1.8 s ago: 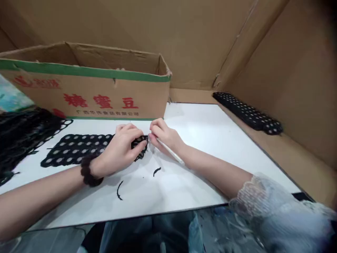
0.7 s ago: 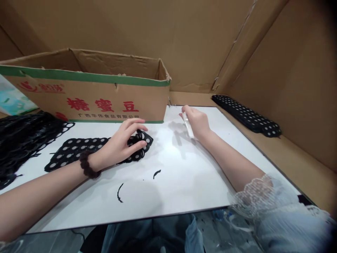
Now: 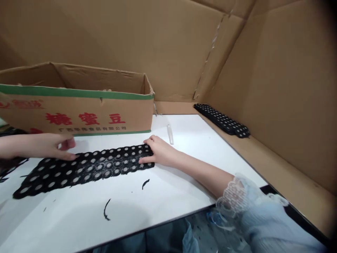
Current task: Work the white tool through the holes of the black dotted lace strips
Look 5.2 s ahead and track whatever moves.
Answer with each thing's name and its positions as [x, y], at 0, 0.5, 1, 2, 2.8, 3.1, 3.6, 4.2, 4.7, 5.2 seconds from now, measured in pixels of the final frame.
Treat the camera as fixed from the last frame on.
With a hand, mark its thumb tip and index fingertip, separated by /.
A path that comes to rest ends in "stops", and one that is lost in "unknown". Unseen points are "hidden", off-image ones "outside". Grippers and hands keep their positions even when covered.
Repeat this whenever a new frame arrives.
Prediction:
black dotted lace strip: [90, 167] [115, 155] [160, 164] [161, 156] [165, 152] [162, 152] [164, 151] [154, 159] [152, 157] [155, 154]
right hand: [138, 163]/[143, 146] [165, 132]/[166, 130] [182, 141]/[182, 120] [137, 158]/[136, 156] [147, 133]/[149, 140] [146, 138]/[146, 141] [137, 148]/[134, 144] [140, 152]/[130, 146] [139, 150]/[127, 145] [136, 146]/[130, 146]

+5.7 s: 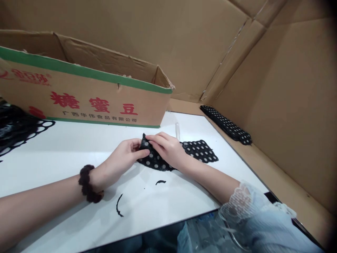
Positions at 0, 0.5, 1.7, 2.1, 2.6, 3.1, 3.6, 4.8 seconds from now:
black dotted lace strip: [182, 153] [176, 161] [184, 152] [181, 152] [182, 153] [183, 152] [184, 154] [166, 161]
left hand: [151, 151]/[152, 151] [152, 151]/[158, 146] [153, 155]/[152, 154] [154, 149]/[153, 151] [153, 154]/[154, 151] [153, 149]/[154, 151] [155, 148]/[156, 156] [143, 143]/[148, 145]
right hand: [153, 143]/[145, 139] [150, 149]/[141, 144] [154, 147]/[147, 145] [152, 144]/[145, 144] [155, 141]/[153, 142] [151, 144]/[150, 143] [157, 144]/[152, 144] [148, 141]/[143, 139]

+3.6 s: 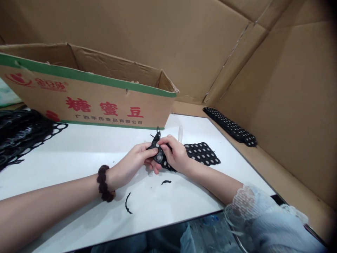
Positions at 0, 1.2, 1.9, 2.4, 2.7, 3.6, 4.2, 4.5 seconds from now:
black dotted lace strip: [190, 154] [173, 161] [174, 159] [175, 157] [175, 156] [175, 161] [174, 157] [173, 155]
small black lace ring scraps: hidden hidden hidden [169, 123] [184, 116] [174, 120] [168, 123] [167, 124]
left hand: [161, 149]/[162, 156] [150, 143]/[155, 146] [156, 144]/[153, 146] [155, 140]/[151, 149] [153, 139]/[150, 147] [152, 142]/[148, 150] [153, 143]/[149, 150] [150, 140]/[150, 145]
right hand: [164, 145]/[159, 145] [156, 142]/[150, 139] [155, 140]/[157, 141] [175, 114]/[173, 126] [188, 109]/[184, 119] [153, 140]/[149, 136] [173, 117]/[172, 127] [170, 119]/[166, 124]

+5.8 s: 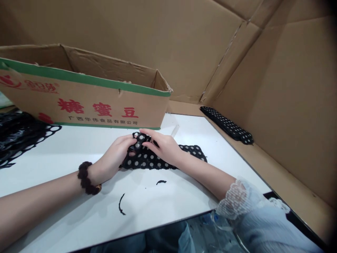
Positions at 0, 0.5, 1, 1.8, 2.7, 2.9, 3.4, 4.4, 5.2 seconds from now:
black dotted lace strip: [158, 160] [162, 160] [164, 162] [165, 157] [164, 159] [164, 159] [164, 162] [169, 158] [162, 152]
small black lace ring scraps: hidden hidden [161, 145] [162, 124] [158, 138] [157, 141] [155, 119] [151, 81] hidden
left hand: [138, 140]/[142, 145] [148, 143]/[147, 152] [148, 150]/[147, 152] [153, 145]/[155, 146] [143, 139]/[143, 132] [146, 140]/[147, 135] [148, 142]/[152, 138] [151, 147]/[150, 153] [140, 140]/[140, 122]
right hand: [145, 144]/[139, 134] [148, 137]/[154, 143] [151, 142]/[148, 144] [162, 120]/[165, 128] [151, 139]/[146, 141] [154, 139]/[148, 137] [152, 142]/[150, 144] [147, 52]/[150, 68] [153, 138]/[149, 134]

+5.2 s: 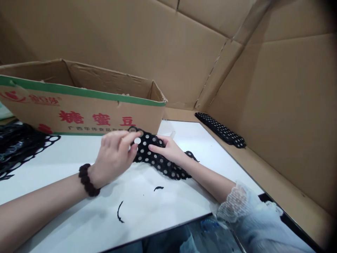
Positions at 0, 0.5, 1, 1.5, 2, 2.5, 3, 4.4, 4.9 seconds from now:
black dotted lace strip: [159, 157] [160, 170] [163, 168] [161, 170] [161, 170] [164, 168] [163, 169] [158, 170] [167, 172]
left hand: [138, 147]/[137, 130] [148, 149]/[149, 146] [122, 124]/[121, 130] [141, 145]/[141, 149] [146, 148]/[143, 155] [120, 123]/[120, 127] [139, 147]/[138, 149] [118, 83]/[109, 84] [161, 151]/[155, 140]
right hand: [150, 145]/[146, 141] [146, 153]/[142, 152] [154, 145]/[152, 147] [155, 144]/[149, 145] [155, 143]/[149, 145] [154, 145]/[154, 147] [151, 149]/[155, 147] [152, 149]/[156, 156] [157, 143]/[154, 148]

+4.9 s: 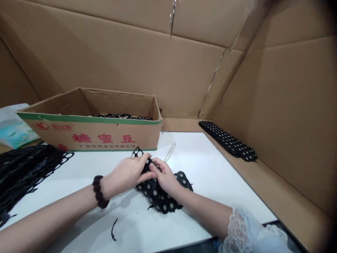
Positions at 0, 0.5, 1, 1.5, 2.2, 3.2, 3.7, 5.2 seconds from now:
black dotted lace strip: [160, 192] [156, 186] [139, 155] [196, 126] [161, 136] [161, 131] [160, 129] [162, 134]
left hand: [154, 171]/[151, 158] [152, 157]/[153, 164] [145, 120]/[147, 132] [111, 76]/[120, 85] [155, 110]/[150, 121] [158, 111]/[159, 108] [138, 93]/[138, 99] [157, 107]/[162, 116]
right hand: [150, 163]/[149, 167] [151, 160]/[149, 167] [143, 126]/[141, 135] [204, 89]/[198, 99] [158, 111]/[158, 117] [163, 106]/[161, 109] [160, 116]/[153, 116] [159, 116]/[150, 115]

